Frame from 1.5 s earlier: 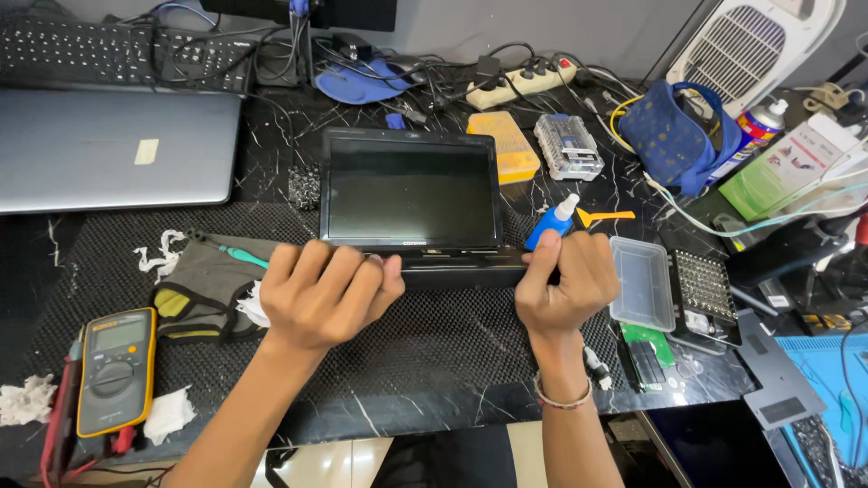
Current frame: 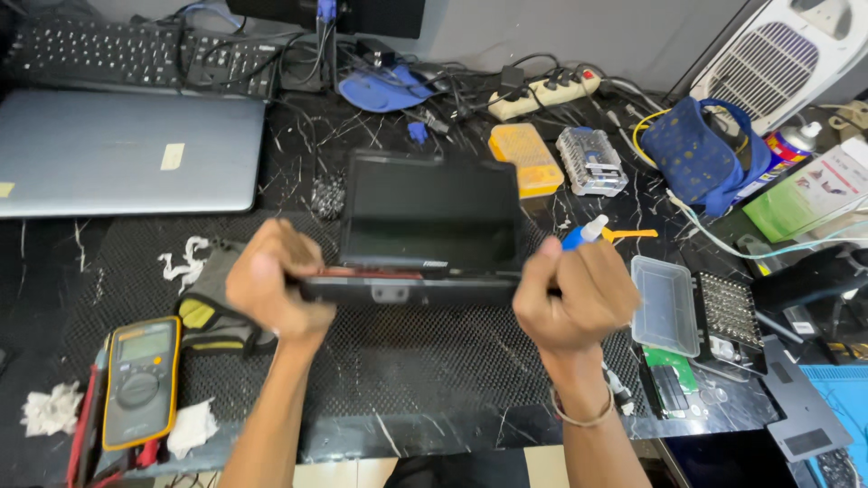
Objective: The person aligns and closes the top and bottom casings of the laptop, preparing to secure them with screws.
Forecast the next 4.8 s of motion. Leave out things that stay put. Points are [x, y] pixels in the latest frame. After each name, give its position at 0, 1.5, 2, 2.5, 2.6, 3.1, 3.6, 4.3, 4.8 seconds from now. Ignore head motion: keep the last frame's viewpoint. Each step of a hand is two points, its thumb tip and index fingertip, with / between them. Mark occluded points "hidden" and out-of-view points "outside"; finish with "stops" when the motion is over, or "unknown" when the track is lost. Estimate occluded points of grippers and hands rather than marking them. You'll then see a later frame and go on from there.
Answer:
black Compaq laptop: [426, 278] [429, 401] [450, 422] [465, 374] [458, 366] [459, 310] [470, 319] [423, 337] [379, 322]
left hand: [274, 258]/[314, 288] [252, 425]/[319, 418] [266, 418]/[315, 407] [278, 338]/[318, 356] [276, 333]/[314, 354] [294, 307]/[327, 333] [307, 318]/[342, 335] [338, 363]/[337, 351] [326, 378]/[321, 362]
right hand: [565, 243]/[548, 301] [616, 349]/[595, 406] [479, 378]/[489, 431] [482, 297]/[487, 349] [470, 278]/[484, 332] [469, 212]/[485, 257] [302, 258]/[339, 279] [306, 355]/[337, 310] [349, 362]/[350, 328]

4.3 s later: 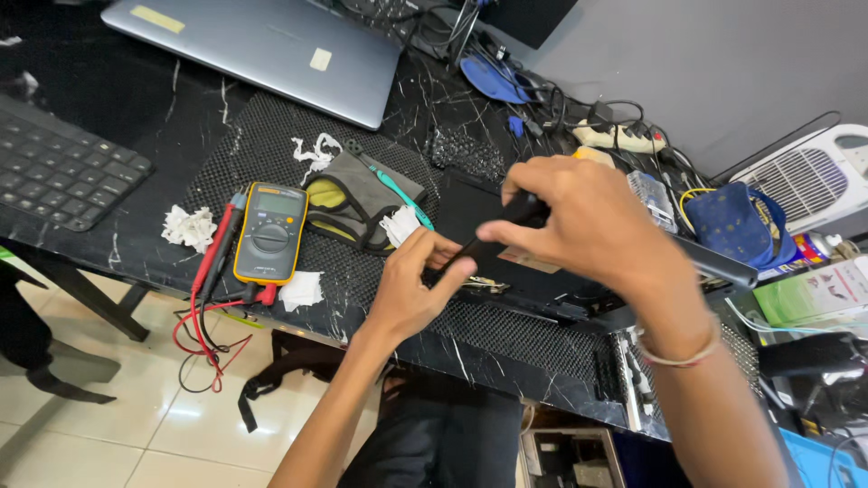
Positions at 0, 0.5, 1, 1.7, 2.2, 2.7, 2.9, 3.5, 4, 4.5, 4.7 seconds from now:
black Compaq laptop: [576, 264] [541, 241] [563, 249] [577, 267] [595, 269] [613, 245] [648, 258] [637, 277] [614, 257] [621, 269] [613, 269]
left hand: [471, 271]/[462, 265] [455, 281]/[452, 267] [434, 316]/[442, 281] [442, 311]/[439, 289] [429, 311]/[429, 311] [535, 235]/[527, 196] [536, 230]/[524, 203] [705, 278]/[699, 254] [659, 251]/[646, 224] [749, 361]/[753, 318] [714, 350]/[728, 325]
right hand: [483, 243]/[518, 217] [501, 267]/[516, 237] [492, 244]/[490, 260] [461, 270]/[463, 278] [452, 292]/[448, 291] [565, 225]/[571, 195] [578, 223]/[575, 202] [725, 289]/[729, 266] [660, 337]/[655, 325] [634, 367]/[625, 342] [624, 360]/[622, 344]

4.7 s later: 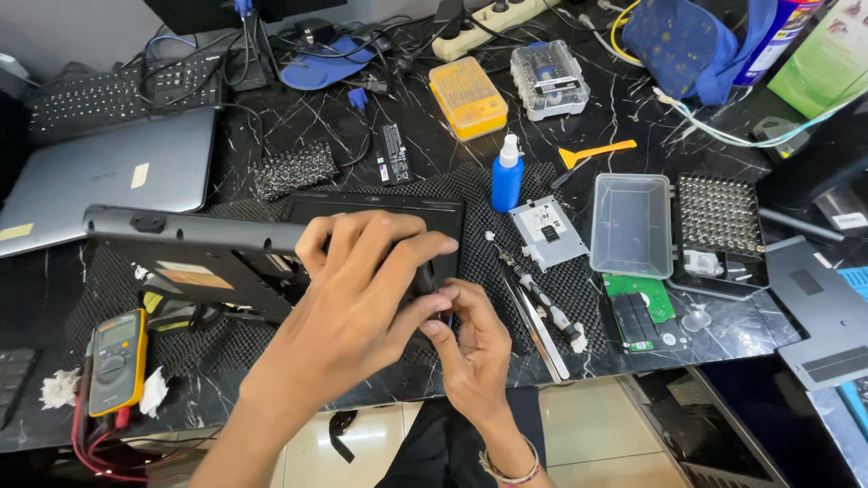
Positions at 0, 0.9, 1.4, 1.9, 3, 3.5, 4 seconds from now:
black Compaq laptop: [275, 271] [293, 274] [283, 275] [288, 265] [287, 266] [290, 268] [312, 278]
left hand: [440, 295]/[446, 256] [501, 282]/[454, 279] [454, 291]/[433, 253] [471, 346]/[468, 322] [510, 307]/[458, 307] [471, 282]/[453, 279] [418, 241]/[408, 221]
right hand: [433, 326]/[441, 303] [424, 350]/[441, 341] [422, 359]/[456, 345] [428, 352]/[447, 330] [452, 341]/[451, 284] [418, 362]/[440, 294] [410, 367]/[418, 325]

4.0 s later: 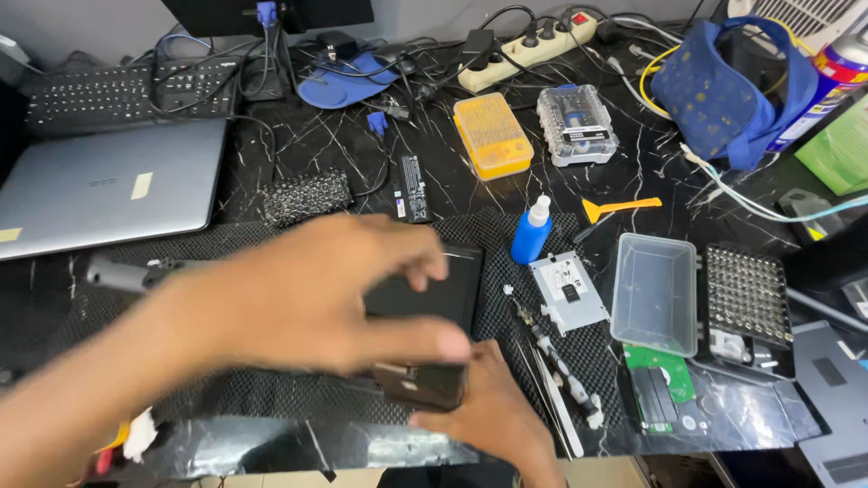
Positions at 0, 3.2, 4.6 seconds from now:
black Compaq laptop: [319, 325] [374, 343] [357, 365]
left hand: [460, 361]/[440, 308] [339, 296]/[253, 347] [196, 325]/[283, 317]
right hand: [415, 432]/[426, 382] [387, 453]/[388, 431] [326, 367]/[313, 370]

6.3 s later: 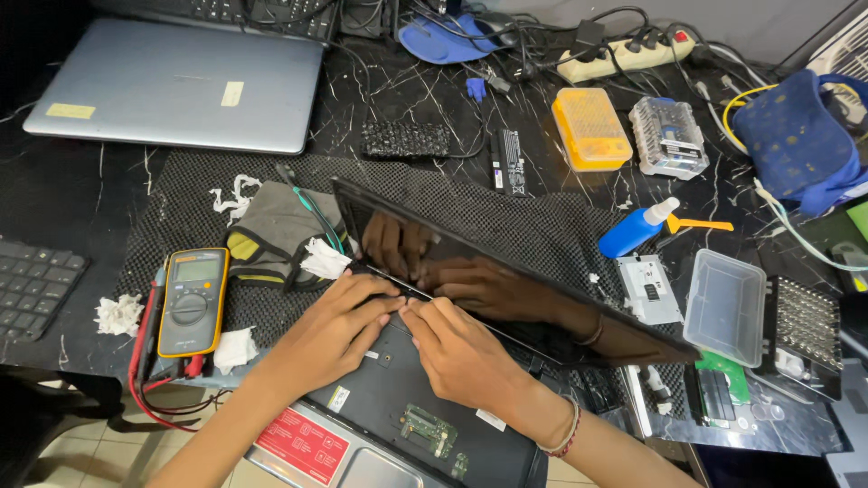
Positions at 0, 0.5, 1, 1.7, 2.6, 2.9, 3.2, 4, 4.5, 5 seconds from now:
black Compaq laptop: [423, 373] [419, 375] [437, 376] [430, 381] [428, 382] [433, 380] [434, 382] [442, 391] [447, 414] [462, 379]
left hand: [387, 325]/[405, 311] [388, 328]/[401, 311] [426, 345]/[428, 333] [435, 330]/[444, 333] [418, 324]/[430, 316] [414, 339]/[425, 319] [390, 337]/[406, 317] [288, 349]/[320, 331] [265, 380]/[297, 378] [218, 422]/[312, 340]
right hand: [419, 341]/[404, 316] [444, 357]/[437, 327] [470, 373]/[466, 341] [462, 361]/[462, 342] [461, 361]/[465, 339] [469, 380]/[468, 354] [491, 397]/[494, 384] [594, 442]/[535, 447] [633, 422]/[578, 456] [657, 350]/[590, 361]

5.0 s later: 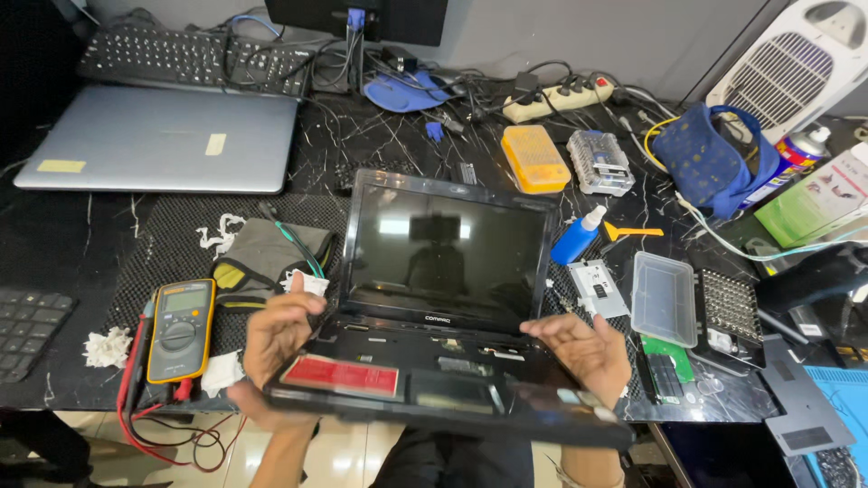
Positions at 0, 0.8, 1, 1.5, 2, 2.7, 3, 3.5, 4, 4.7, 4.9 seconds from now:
black Compaq laptop: [437, 355] [451, 264] [452, 257] [451, 259] [451, 249] stops
left hand: [229, 398]/[306, 333] [392, 332]/[358, 300] [390, 323]/[363, 293] [382, 319]/[370, 279] [385, 315]/[373, 269] [391, 327]/[330, 262] [399, 337]/[335, 259] [406, 330]/[416, 303] [439, 328]/[430, 339] stops
right hand: [600, 326]/[547, 342] [498, 343]/[582, 317] [498, 333]/[577, 303] [498, 324]/[570, 286] [496, 321]/[566, 270] [492, 344]/[559, 280] [481, 351]/[541, 286] [472, 341]/[474, 334] [460, 351]/[461, 338] stops

